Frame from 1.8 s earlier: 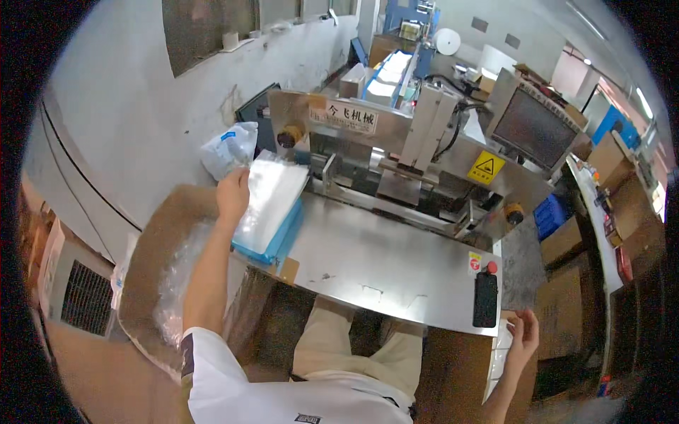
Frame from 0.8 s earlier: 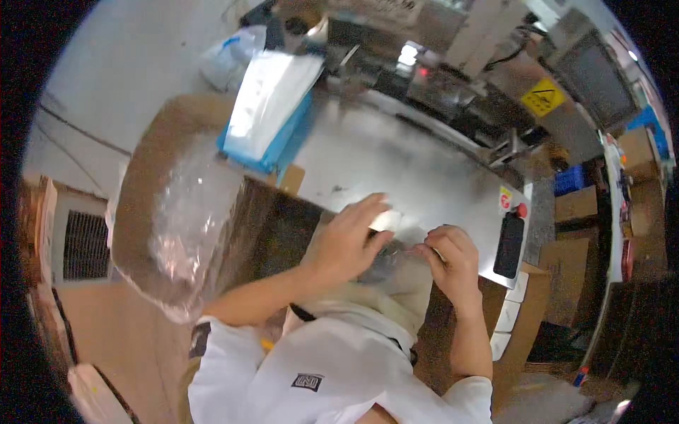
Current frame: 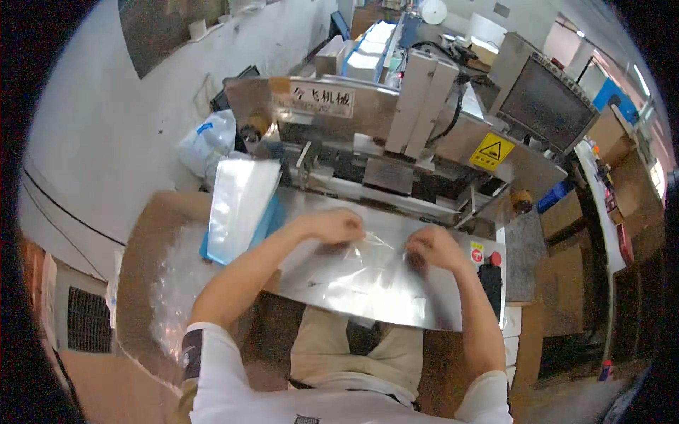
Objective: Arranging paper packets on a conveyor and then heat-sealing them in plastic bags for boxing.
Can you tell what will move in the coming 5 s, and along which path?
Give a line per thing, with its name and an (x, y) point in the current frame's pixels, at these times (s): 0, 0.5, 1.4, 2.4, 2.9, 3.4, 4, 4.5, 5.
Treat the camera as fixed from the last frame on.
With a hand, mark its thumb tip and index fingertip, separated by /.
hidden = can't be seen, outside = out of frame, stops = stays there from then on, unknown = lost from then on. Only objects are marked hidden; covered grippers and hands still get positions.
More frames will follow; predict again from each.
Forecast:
clear plastic bag: (377, 265) (370, 213) (376, 207) hidden hidden hidden hidden hidden hidden
white paper packet: hidden hidden hidden (380, 218) (381, 218) (421, 337) (526, 397) (468, 405) (478, 385)
left hand: (365, 235)/(358, 235) (367, 165)/(362, 149) (384, 275)/(369, 247) (355, 243)/(335, 224) (370, 202)/(359, 208) (390, 335)/(422, 284) (389, 210)/(386, 196) (378, 221)/(377, 212) (172, 189)/(172, 179)
right hand: (416, 247)/(418, 246) (395, 189)/(398, 186) (397, 182)/(402, 164) (422, 254)/(427, 237) (398, 221)/(405, 211) (423, 320)/(393, 315) (524, 405)/(529, 405) (465, 414)/(455, 418) (474, 397)/(466, 401)

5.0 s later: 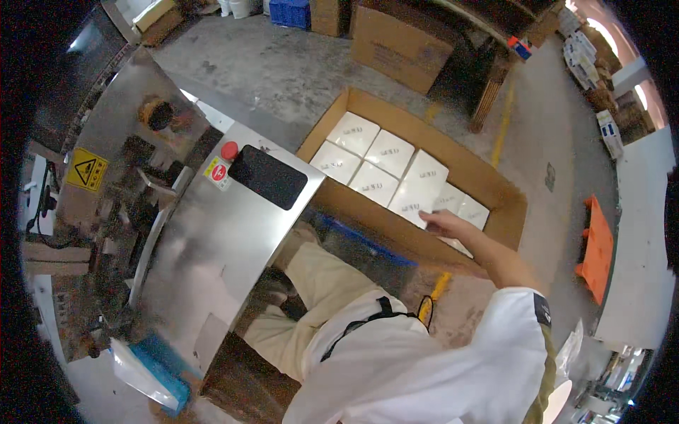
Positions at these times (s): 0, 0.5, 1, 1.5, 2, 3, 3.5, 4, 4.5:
clear plastic bag: hidden (145, 349) (128, 377) (224, 334) (237, 328) (167, 255) (162, 260) (155, 261) hidden
left hand: (146, 422)/(141, 417) (140, 350)/(141, 353) (124, 380)/(119, 372) (217, 346)/(223, 348) (228, 338)/(216, 318) (131, 245)/(130, 237) (207, 293)/(183, 292) (205, 296)/(181, 296) (186, 305)/(162, 317)
right hand: (423, 213)/(425, 222) (445, 176)/(453, 163) (276, 225)/(257, 188) (199, 321)/(200, 316) (243, 321)/(234, 315) (153, 207)/(157, 200) (145, 246)/(133, 226) (139, 239)/(130, 222) (136, 231)/(133, 219)

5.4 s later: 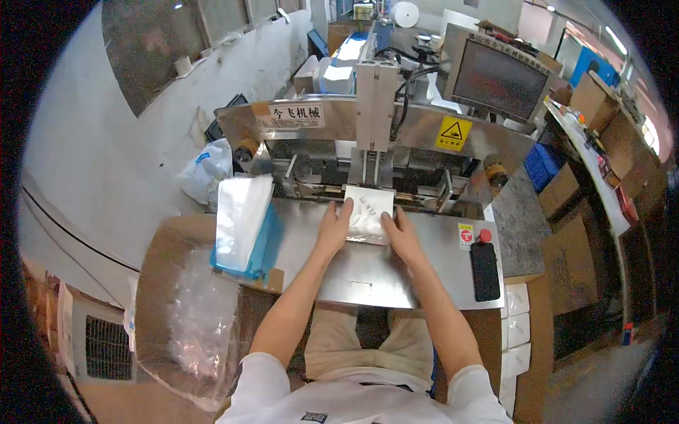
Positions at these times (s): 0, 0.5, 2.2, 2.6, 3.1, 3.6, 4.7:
white paper packet: (367, 214) (387, 250) hidden hidden hidden hidden hidden
clear plastic bag: hidden hidden (250, 217) (241, 216) (313, 243) (366, 307) (367, 227)
left hand: (353, 201)/(339, 202) (382, 273)/(361, 238) (216, 224)/(216, 224) (216, 199)/(214, 196) (311, 263)/(318, 253) (356, 294)/(354, 284) (360, 188)/(354, 193)
right hand: (387, 216)/(400, 208) (394, 268)/(420, 231) (533, 338)/(533, 333) (503, 304)/(505, 293) (399, 264)/(409, 223) (391, 285)/(397, 278) (404, 198)/(401, 198)

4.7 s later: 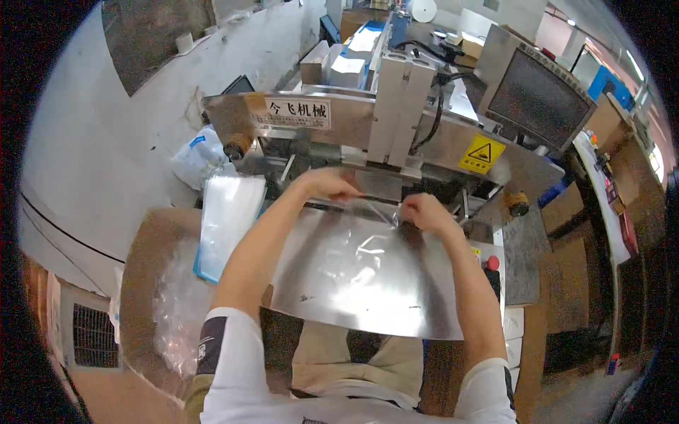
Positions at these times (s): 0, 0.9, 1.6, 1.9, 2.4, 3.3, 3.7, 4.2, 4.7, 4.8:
clear plastic bag: (368, 238) (373, 219) (377, 215) hidden hidden hidden hidden hidden hidden hidden
white paper packet: hidden hidden (370, 230) (370, 230) (370, 230) (445, 327) (531, 399) (492, 408) hidden hidden
left hand: (365, 197)/(358, 202) (383, 290)/(369, 264) (364, 277)/(334, 251) (354, 276)/(323, 252) (345, 238)/(326, 223) (383, 276)/(381, 246) (375, 201)/(372, 196) (303, 234)/(307, 215) (224, 218)/(213, 199) (236, 198)/(222, 188)
right hand: (412, 212)/(409, 212) (386, 197)/(391, 178) (392, 186)/(396, 176) (410, 220)/(420, 198) (406, 263)/(415, 243) (443, 336)/(458, 313) (525, 415)/(555, 398) (492, 414)/(494, 418) (515, 387)/(515, 385) (520, 380)/(522, 375)

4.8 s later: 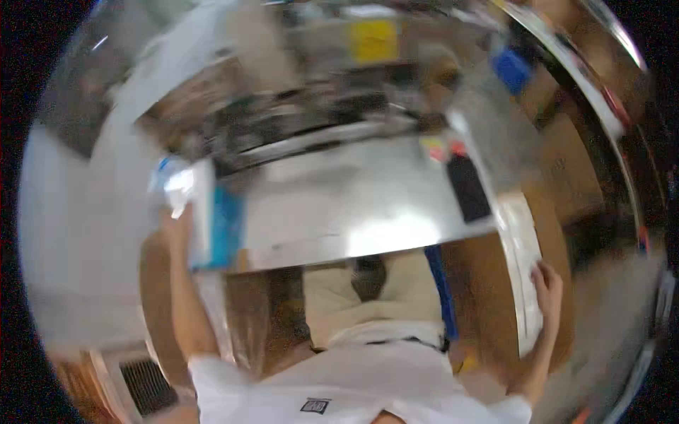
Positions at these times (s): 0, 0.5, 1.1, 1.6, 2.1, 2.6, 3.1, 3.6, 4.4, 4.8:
clear plastic bag: (193, 207) (187, 206) (335, 279) (348, 257) (320, 190) (318, 162) (316, 162) (320, 155) hidden hidden
left hand: (198, 198)/(185, 197) (190, 212)/(191, 201) (319, 254)/(314, 249) (326, 258)/(325, 255) (301, 161)/(303, 164) (308, 134)/(295, 124) (348, 216)/(322, 195) (339, 211)/(306, 193) (311, 208)/(281, 196) (286, 158)/(285, 159)
right hand: (544, 274)/(545, 267) (474, 226)/(478, 189) (351, 237)/(354, 233) (377, 254)/(376, 250) (351, 151)/(355, 150) (322, 137)/(325, 123) (318, 132)/(319, 114) (322, 119)/(323, 110) (376, 184)/(379, 160) (345, 156)/(355, 147)

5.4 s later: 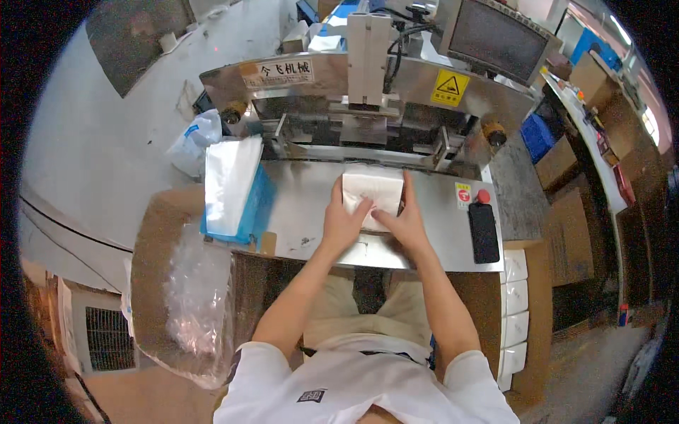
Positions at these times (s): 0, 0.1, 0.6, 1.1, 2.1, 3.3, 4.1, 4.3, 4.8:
white paper packet: (372, 195) (373, 200) (433, 261) (529, 388) hidden hidden hidden hidden hidden
left hand: (370, 202)/(346, 180) (367, 215)/(348, 187) (398, 280)/(407, 224) (374, 234)/(377, 214) (369, 167)/(361, 170) (323, 168)/(321, 164) (177, 212)/(180, 211) (185, 210)/(181, 210) (210, 167)/(211, 162)
right hand: (377, 212)/(408, 174) (378, 222)/(406, 180) (441, 262)/(459, 230) (522, 388)/(535, 373) (480, 289)/(481, 281) (438, 286)/(437, 281) (442, 284)/(440, 278) (434, 276)/(433, 270) (433, 269)/(434, 255)

